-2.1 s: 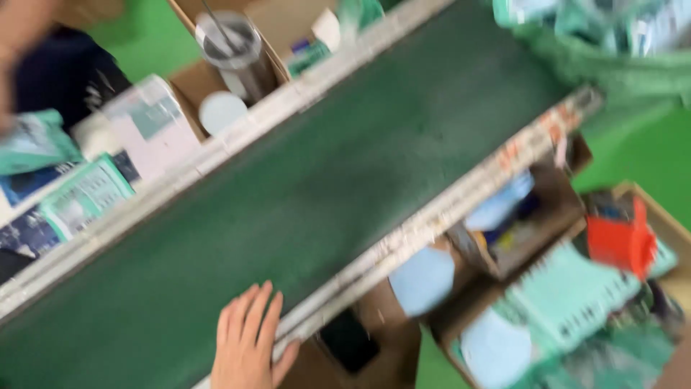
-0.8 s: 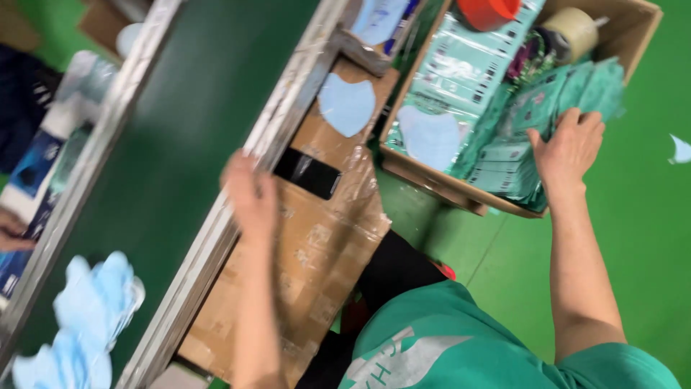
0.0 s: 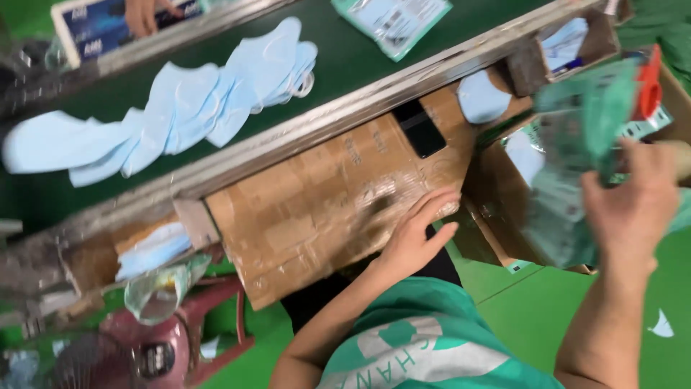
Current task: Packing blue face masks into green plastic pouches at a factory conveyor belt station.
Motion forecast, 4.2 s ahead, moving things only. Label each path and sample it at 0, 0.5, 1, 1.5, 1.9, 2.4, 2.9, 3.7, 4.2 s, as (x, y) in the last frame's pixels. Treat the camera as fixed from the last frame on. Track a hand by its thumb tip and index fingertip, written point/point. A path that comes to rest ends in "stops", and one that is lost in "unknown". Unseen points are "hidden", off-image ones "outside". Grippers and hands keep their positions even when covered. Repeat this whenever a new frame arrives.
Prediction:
stack of empty green pouches: (583, 151) (309, 201) (303, 215) (278, 245) (278, 245) (268, 240) (272, 253) (249, 212) (253, 212)
left hand: (453, 227)/(457, 201) (331, 215)/(309, 197) (276, 235)/(274, 228) (245, 240)/(273, 233) (274, 242)/(280, 234) (265, 255)/(267, 245) (265, 263)/(269, 254) (239, 222)/(215, 218) (227, 228)/(226, 222)
right hand: (601, 178)/(618, 152) (330, 204)/(327, 183) (348, 181)/(344, 161) (316, 246)/(307, 243) (282, 237)/(280, 234) (206, 189)/(203, 186) (112, 327)/(89, 334) (291, 221)/(286, 197) (294, 228)/(292, 200)

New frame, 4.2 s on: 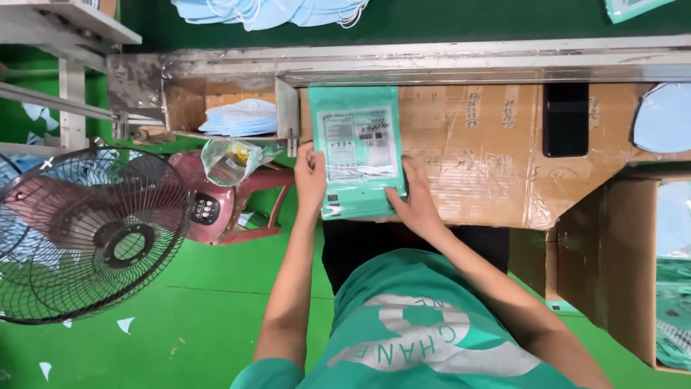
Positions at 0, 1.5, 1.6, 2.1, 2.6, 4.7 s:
bunch of blue face masks: hidden (523, 128) (539, 185) (529, 198) (523, 195) (419, 207)
left hand: (321, 153)/(322, 145) (495, 142)/(538, 125) (490, 180)/(528, 170) (503, 224)/(497, 153) (507, 214)/(490, 144) (392, 173)/(391, 168)
right hand: (388, 189)/(401, 159) (535, 160)/(601, 118) (518, 181)/(545, 145) (502, 212)/(544, 162) (507, 203)/(573, 153) (440, 176)/(460, 169)

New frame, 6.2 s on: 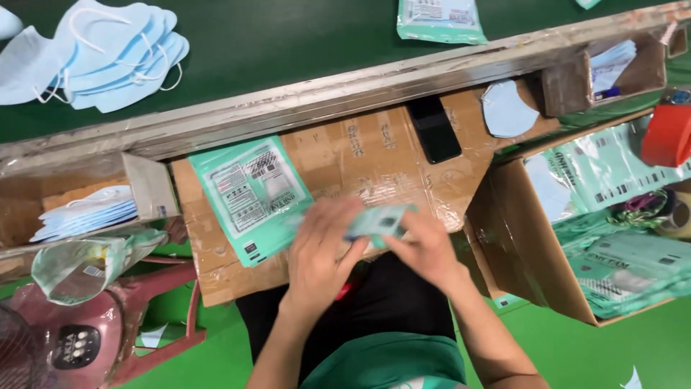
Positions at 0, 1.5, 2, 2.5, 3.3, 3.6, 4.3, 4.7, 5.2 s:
stack of empty green pouches: (254, 197) (254, 197) (250, 192) (252, 193) (256, 193) (261, 188) (210, 199) stops
bunch of blue face masks: hidden (429, 187) (434, 166) stops
green plastic pouch: (373, 224) (431, 183) (435, 161) stops
bunch of blue face masks: hidden hidden hidden hidden hidden (133, 68) (317, 108) (377, 203) (377, 201)
left hand: (366, 235)/(360, 214) (291, 210)/(270, 189) (222, 215)/(198, 201) (219, 213)/(200, 198) (226, 209)/(200, 195) (234, 190)/(189, 165) (336, 137)/(344, 112) (361, 212)/(355, 185) (367, 220)/(340, 177)
right hand: (389, 229)/(393, 209) (451, 181)/(464, 160) (291, 206)/(298, 175) (286, 208)/(296, 171) (295, 190)/(301, 167) (304, 170)/(293, 170) (372, 160)/(395, 113) (374, 208)/(374, 178) (363, 219)/(388, 161)

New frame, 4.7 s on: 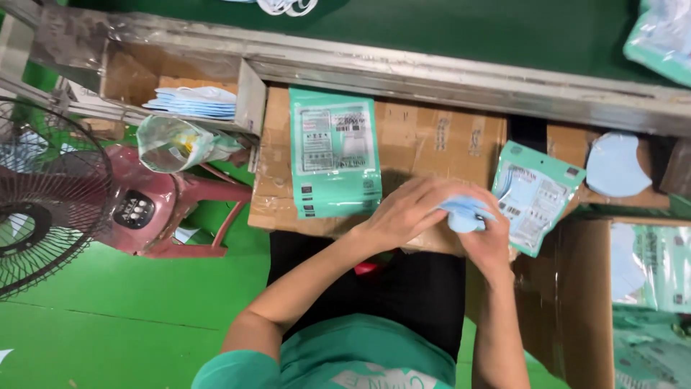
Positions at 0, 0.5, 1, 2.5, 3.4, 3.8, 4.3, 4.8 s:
bunch of blue face masks: (464, 212) (460, 209) (459, 189) (394, 201) (415, 219) (428, 230) (438, 235) (519, 165)
green plastic pouch: hidden hidden hidden (371, 146) (445, 202) (437, 224) (446, 230) (522, 165)
left hand: (445, 214)/(456, 186) (438, 223)/(431, 170) (434, 204)/(425, 155) (369, 187)/(352, 165) (411, 210)/(412, 183) (380, 196)/(381, 183) (401, 198)/(403, 190) outside
right hand: (453, 214)/(470, 186) (437, 220)/(491, 174) (466, 202)/(467, 185) (413, 187)/(420, 173) (427, 209)/(439, 190) (472, 198)/(473, 191) (444, 215)/(450, 203) (522, 198)/(567, 180)

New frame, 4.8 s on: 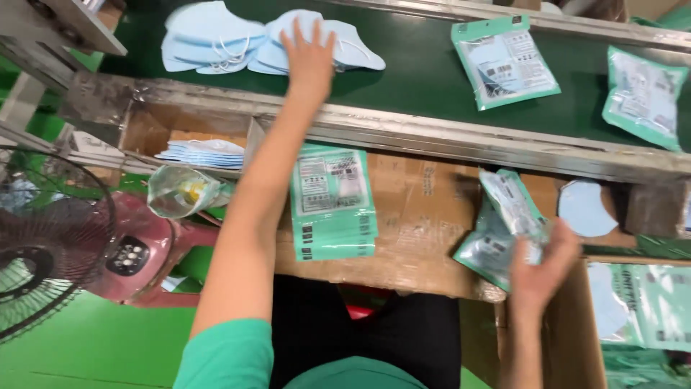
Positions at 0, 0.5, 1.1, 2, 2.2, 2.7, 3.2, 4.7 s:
bunch of blue face masks: (514, 205) (521, 192) stops
green plastic pouch: (516, 205) (525, 194) stops
bunch of blue face masks: (318, 45) (487, 224) (445, 238) (427, 223) (374, 228) (384, 248) (401, 229) (436, 268)
green plastic pouch: hidden hidden hidden hidden hidden (374, 178) (376, 186) (439, 261)
left hand: (323, 61)/(331, 28) (441, 210)/(455, 190) (427, 264)/(419, 210) (344, 223)/(349, 211) (344, 217)/(350, 206) (366, 225)/(366, 217) (377, 232)/(369, 214) (391, 249)/(391, 243)
right hand: (519, 237)/(557, 219) (481, 222)/(542, 203) (437, 260)/(484, 222) (438, 228)/(445, 209) (395, 223)/(398, 204) (389, 237)/(397, 229) (402, 226)/(418, 208) (453, 248)/(455, 245)

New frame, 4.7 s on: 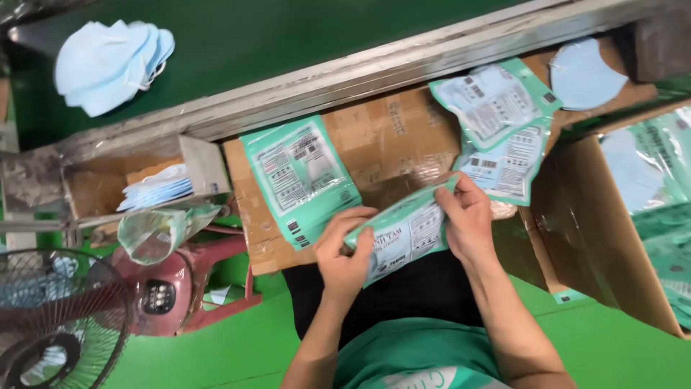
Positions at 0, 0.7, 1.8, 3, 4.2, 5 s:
bunch of blue face masks: (405, 238) (410, 243) (564, 129) stops
green plastic pouch: (403, 231) (408, 236) (567, 125) stops
bunch of blue face masks: hidden hidden (185, 18) (417, 205) (420, 207) (337, 216)
left hand: (362, 226)/(361, 220) (395, 233)/(392, 226) (204, 34)/(191, 7) (414, 225)/(388, 183) (406, 223)/(384, 180) (314, 219)/(313, 203)
right hand: (431, 195)/(431, 191) (426, 214)/(426, 212) (482, 149)/(492, 122) (405, 230)/(435, 159) (416, 225)/(439, 171) (354, 203)/(348, 186)

